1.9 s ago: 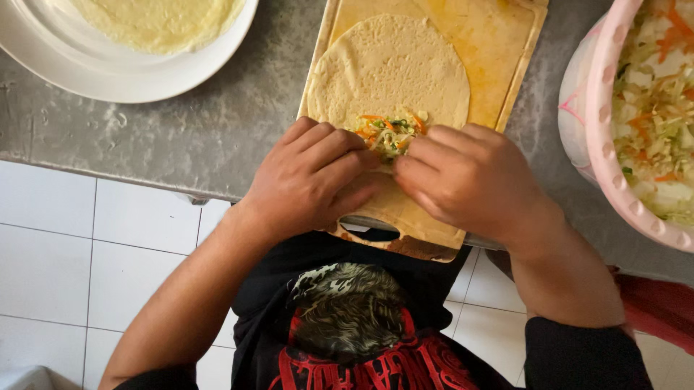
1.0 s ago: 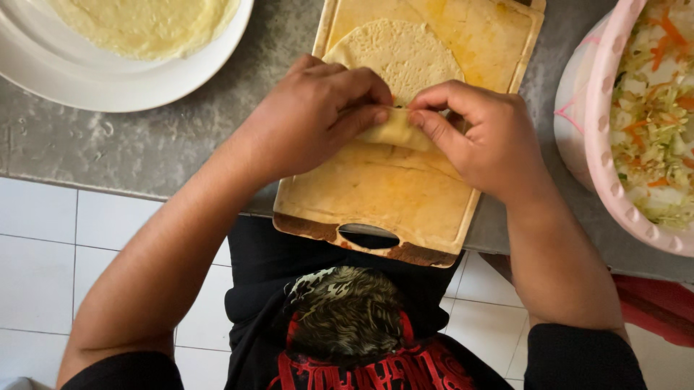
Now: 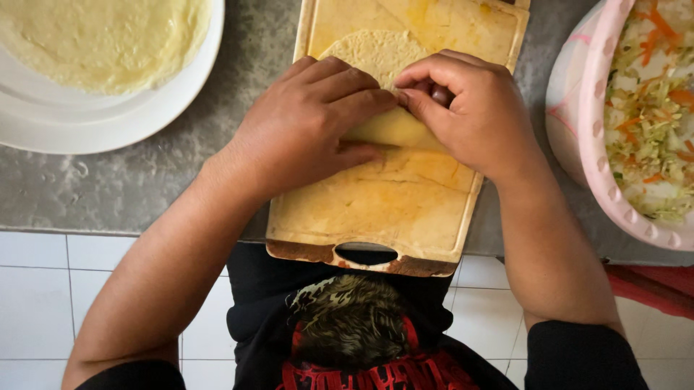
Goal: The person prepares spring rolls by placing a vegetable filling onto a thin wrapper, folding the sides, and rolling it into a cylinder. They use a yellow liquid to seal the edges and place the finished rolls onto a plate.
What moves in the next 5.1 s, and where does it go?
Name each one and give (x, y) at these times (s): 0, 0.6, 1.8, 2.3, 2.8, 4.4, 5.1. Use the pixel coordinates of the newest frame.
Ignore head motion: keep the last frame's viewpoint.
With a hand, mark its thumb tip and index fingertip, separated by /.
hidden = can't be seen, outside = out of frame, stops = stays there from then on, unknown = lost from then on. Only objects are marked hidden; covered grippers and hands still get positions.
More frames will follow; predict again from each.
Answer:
thin spring roll wrapper with vegetable filling: (388, 93) (383, 93) (388, 91) (385, 88) (385, 88) (379, 75) (379, 75)
left hand: (369, 155)/(388, 97) (372, 145)/(382, 89) (367, 147)/(380, 111) (362, 147)/(381, 111) (366, 145)/(379, 111) (300, 41)/(320, 25) outside
right hand: (404, 96)/(406, 81) (391, 149)/(398, 106) (481, 33)/outside unknown

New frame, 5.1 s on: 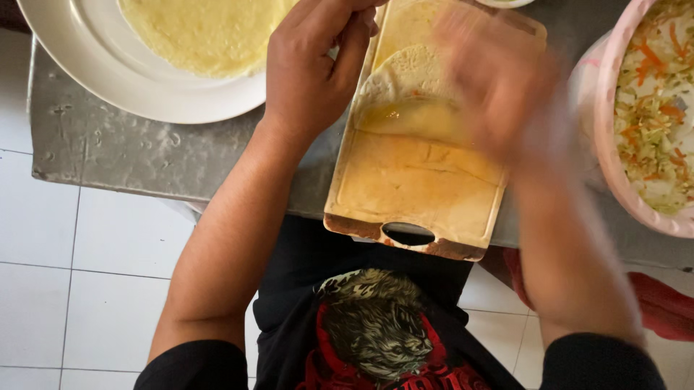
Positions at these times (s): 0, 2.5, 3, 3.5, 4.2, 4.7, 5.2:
left hand: (364, 13)/outside (376, 51)/(390, 39) (377, 49)/(391, 38) (378, 50)/(394, 40) (375, 52)/(389, 44) (377, 55)/(392, 42) (382, 54)/(395, 43)

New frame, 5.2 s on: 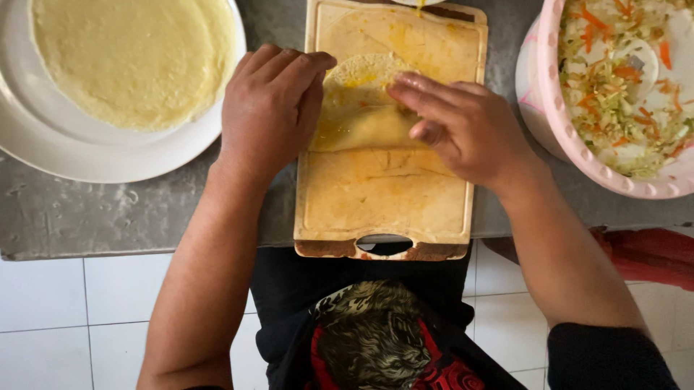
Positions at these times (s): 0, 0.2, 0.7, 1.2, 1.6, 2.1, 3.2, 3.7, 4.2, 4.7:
thin spring roll wrapper with vegetable filling: (373, 106) (373, 106) (373, 106) (373, 106) (373, 106) (373, 124) (383, 126) (376, 125) (379, 127) (389, 125)
left hand: (316, 75)/(325, 63) (313, 73)/(322, 62) (315, 80)/(325, 67) (316, 78)/(326, 64) (296, 123)/(295, 109) (317, 155)/(299, 144) (340, 146)/(334, 144) (326, 149)/(304, 122) (328, 147)/(320, 144) (367, 146)/(360, 143)
right hand: (416, 128)/(396, 95) (390, 120)/(378, 86) (433, 93)/(424, 78) (394, 117)/(380, 101) (390, 115)/(388, 85) (336, 111)/(326, 98) (367, 98)/(339, 94) (359, 102)/(343, 91) (348, 102)/(336, 89) (361, 95)/(353, 90)

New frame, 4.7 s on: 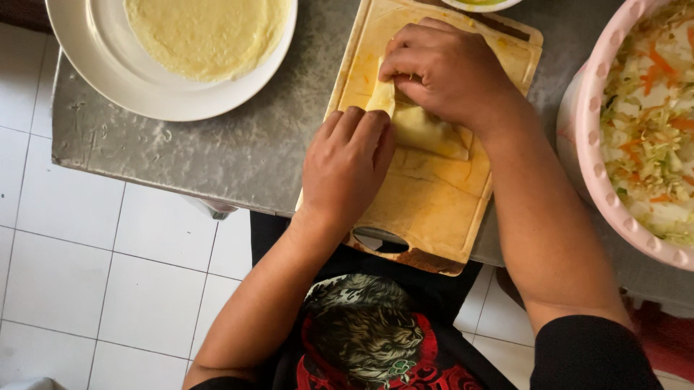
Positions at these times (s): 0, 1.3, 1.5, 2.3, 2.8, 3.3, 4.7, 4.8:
thin spring roll wrapper with vegetable filling: (418, 117) (421, 102) (420, 99) (418, 110) (418, 110) (419, 117) (408, 102) (405, 101)
left hand: (389, 128)/(382, 124) (387, 169)/(393, 147) (387, 172)/(391, 151) (389, 172)/(393, 150) (451, 105)/(471, 95) (437, 116)/(451, 109) (436, 97)/(442, 89) (432, 89)/(437, 86)

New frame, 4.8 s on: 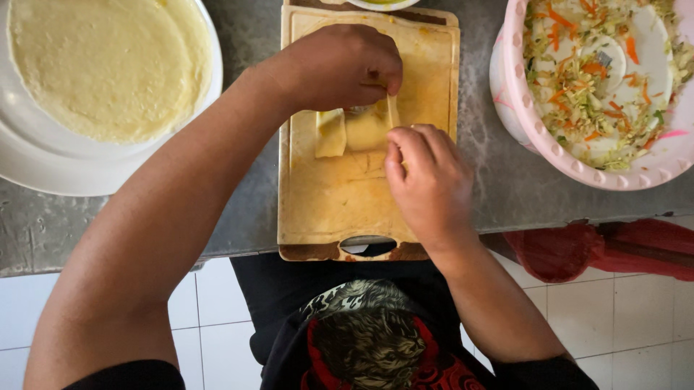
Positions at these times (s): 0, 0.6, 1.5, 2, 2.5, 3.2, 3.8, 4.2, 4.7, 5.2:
left hand: (381, 94)/(385, 90) (367, 99)/(369, 99) (341, 168)/(376, 146) (346, 178)/(378, 154) (357, 174)/(382, 149) (357, 175)/(380, 153) (366, 168)/(369, 127) (373, 164)/(376, 116) (363, 169)/(370, 114) (370, 167)/(372, 123)
right hand: (397, 142)/(397, 134) (381, 157)/(376, 149) (405, 167)/(400, 154) (408, 55)/(399, 42) (378, 32)/(379, 18) (401, 130)/(396, 97) (387, 166)/(388, 132) (385, 164)/(387, 141) (386, 163)/(383, 137) (397, 144)/(405, 127)

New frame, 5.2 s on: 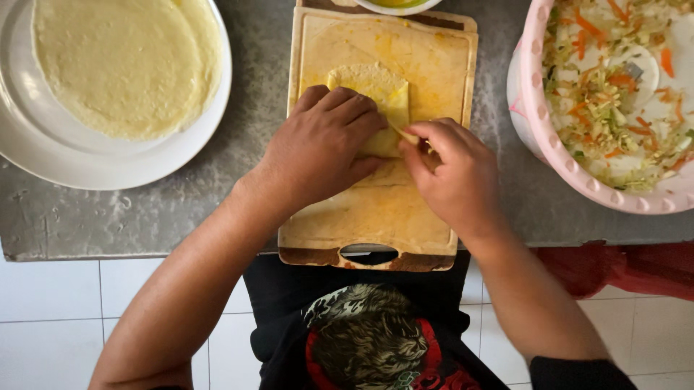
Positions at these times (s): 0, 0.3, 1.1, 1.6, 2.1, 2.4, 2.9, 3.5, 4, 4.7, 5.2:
thin spring roll wrapper with vegetable filling: (374, 112) (378, 109) (388, 112) (370, 116) (373, 111) (375, 111) (368, 117) (370, 116) (370, 96) (364, 93) (365, 99)
left hand: (378, 166)/(381, 120) (384, 163)/(385, 121) (394, 159)/(393, 128) (380, 141)/(394, 105) (374, 141)/(381, 130) (374, 144)/(385, 130) (341, 171)/(343, 132) (350, 150)/(354, 124) (351, 106)/(352, 75) (341, 115)/(343, 89) (340, 123)/(344, 99)
right hand: (406, 143)/(415, 126) (419, 133)/(426, 123) (426, 136)/(432, 129) (389, 146)/(390, 139) (429, 154)/(427, 147) (404, 158)/(406, 141) (395, 165)/(394, 141) (394, 157)/(395, 132) (396, 104)/(391, 88) (386, 123)/(388, 92) (386, 148)/(390, 111)

